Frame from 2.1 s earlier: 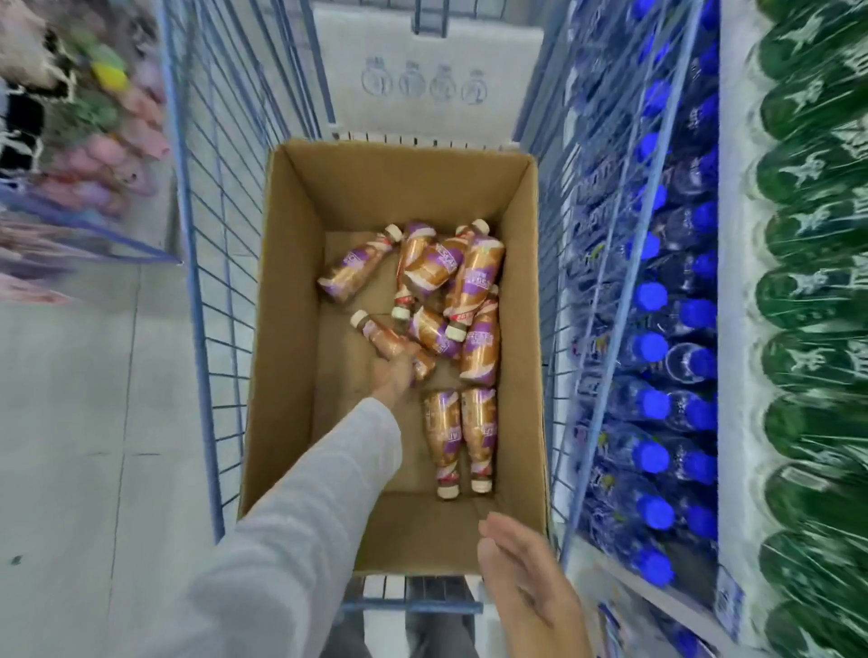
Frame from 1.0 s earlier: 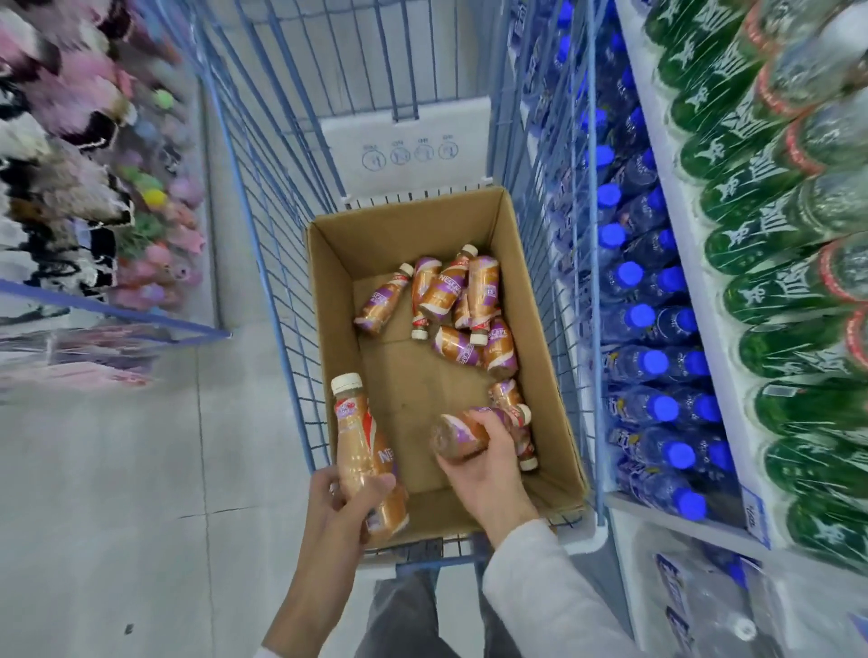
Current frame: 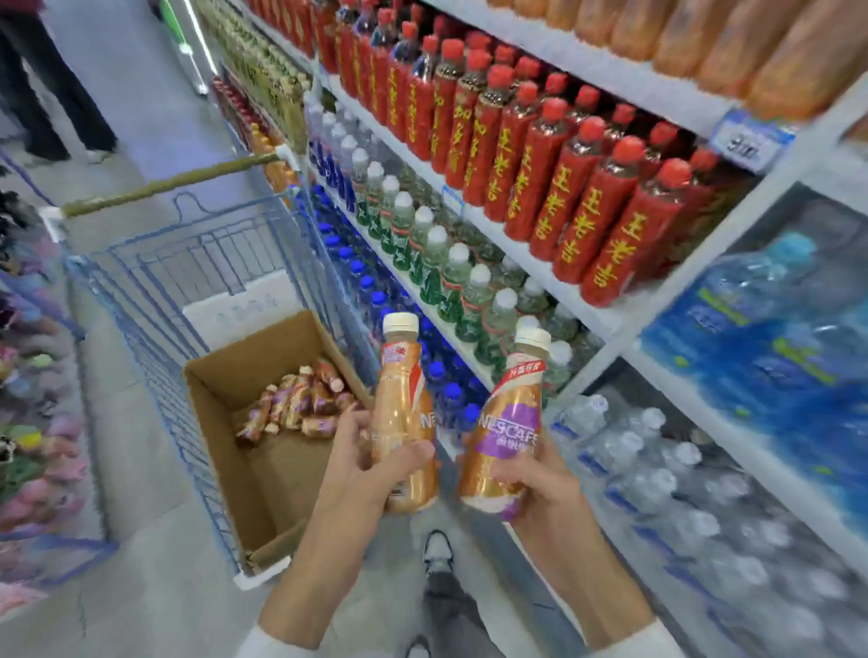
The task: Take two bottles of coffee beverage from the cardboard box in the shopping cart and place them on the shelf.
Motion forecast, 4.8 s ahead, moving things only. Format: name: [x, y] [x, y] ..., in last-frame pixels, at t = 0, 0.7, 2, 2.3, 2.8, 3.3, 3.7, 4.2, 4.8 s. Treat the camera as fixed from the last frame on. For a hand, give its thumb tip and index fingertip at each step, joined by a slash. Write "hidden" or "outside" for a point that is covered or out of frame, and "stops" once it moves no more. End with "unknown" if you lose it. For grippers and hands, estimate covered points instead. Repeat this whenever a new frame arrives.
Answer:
Nescafe coffee bottle with purple label: [403, 415] outside hidden hidden outside outside outside outside hidden
Nescafe coffee bottle with purple label: [506, 426] outside hidden hidden outside outside outside outside hidden
left hand: [427, 454]/[402, 427] outside outside outside outside outside outside outside [687, 543]/[662, 512]
right hand: [488, 480]/[478, 422] outside unknown

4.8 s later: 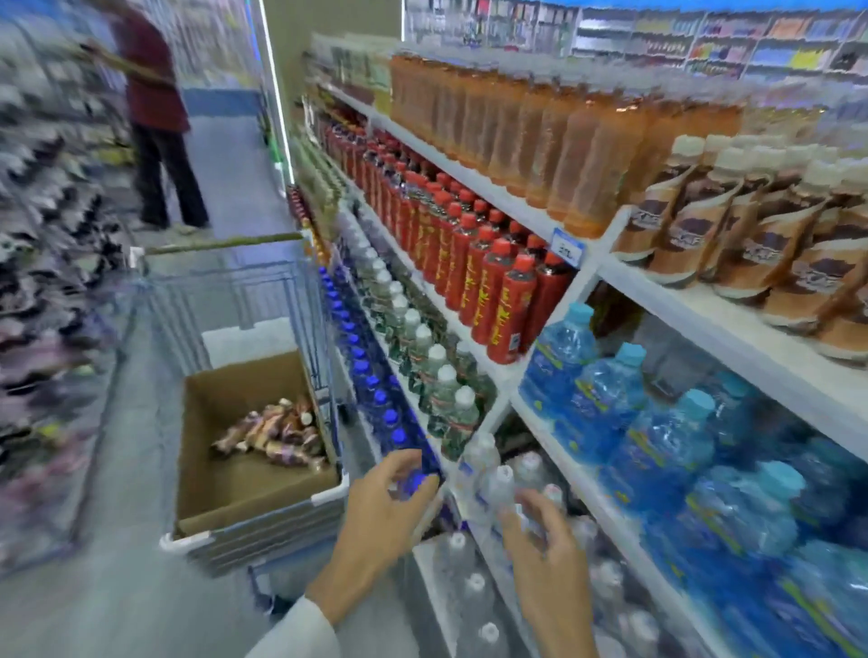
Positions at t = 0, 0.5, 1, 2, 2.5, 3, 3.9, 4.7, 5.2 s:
Nescafe coffee bottle with purple label: [286, 453] [286, 453] [286, 453] [278, 470] [224, 461] [208, 393] [287, 331] [835, 566] outside
Nescafe coffee bottle with purple label: hidden [313, 472] [313, 472] [313, 472] [305, 463] [263, 386] [345, 359] outside outside
left hand: [435, 476]/[429, 457] [223, 484]/[219, 475] [234, 450]/[231, 446] [274, 479]/[264, 482] [241, 463]/[228, 477] [228, 397]/[218, 416] [311, 370]/[316, 363] [861, 648]/[843, 603] outside
right hand: [498, 510]/[503, 494] [301, 474]/[303, 461] [283, 445]/[285, 439] [287, 454]/[286, 459] [317, 460]/[316, 468] [255, 395]/[253, 400] [336, 390]/[363, 378] outside outside

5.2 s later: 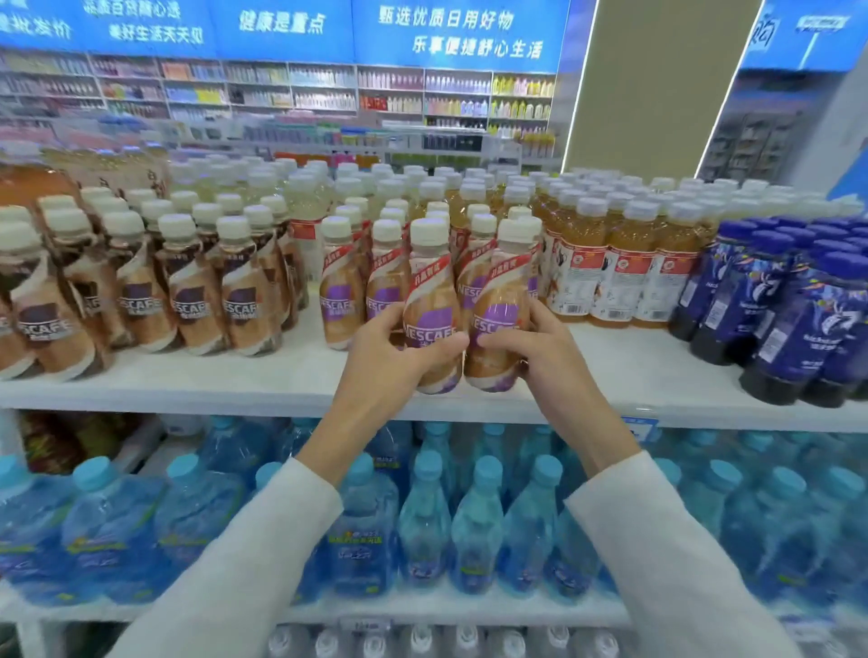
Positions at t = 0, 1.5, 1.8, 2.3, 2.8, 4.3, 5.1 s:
Nescafe coffee bottle with purple label: [433, 308] [436, 291] stops
Nescafe coffee bottle with purple label: [500, 307] [482, 296] [481, 294] [479, 289] [484, 284] stops
left hand: [466, 338]/[441, 315] [450, 336]/[413, 300] [448, 332]/[418, 303] [449, 332]/[421, 323] [288, 473]/[269, 450] outside outside
right hand: [477, 341]/[483, 304] [467, 338]/[493, 308] [469, 335]/[495, 305] [468, 337]/[492, 308] [402, 465]/[407, 431] outside outside

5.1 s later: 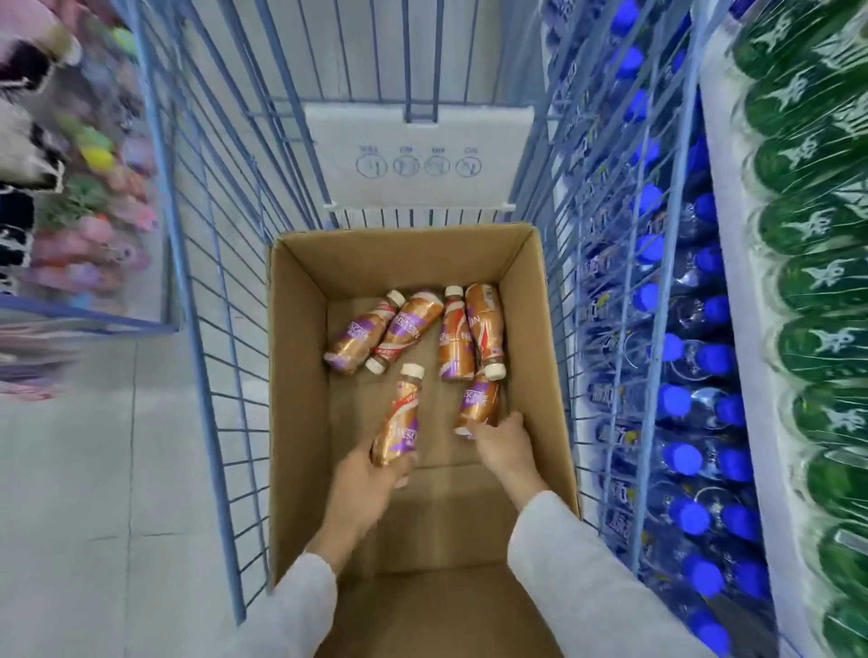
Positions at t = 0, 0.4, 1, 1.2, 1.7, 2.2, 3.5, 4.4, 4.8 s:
Nescafe coffee bottle with purple label: [399, 423] [343, 520] hidden hidden hidden hidden hidden hidden hidden
Nescafe coffee bottle with purple label: [477, 404] [470, 430] outside hidden hidden hidden hidden hidden hidden
left hand: [415, 463]/[398, 459] [374, 538]/[342, 533] unknown
right hand: [468, 421]/[497, 417] [453, 431]/[462, 437] outside unknown

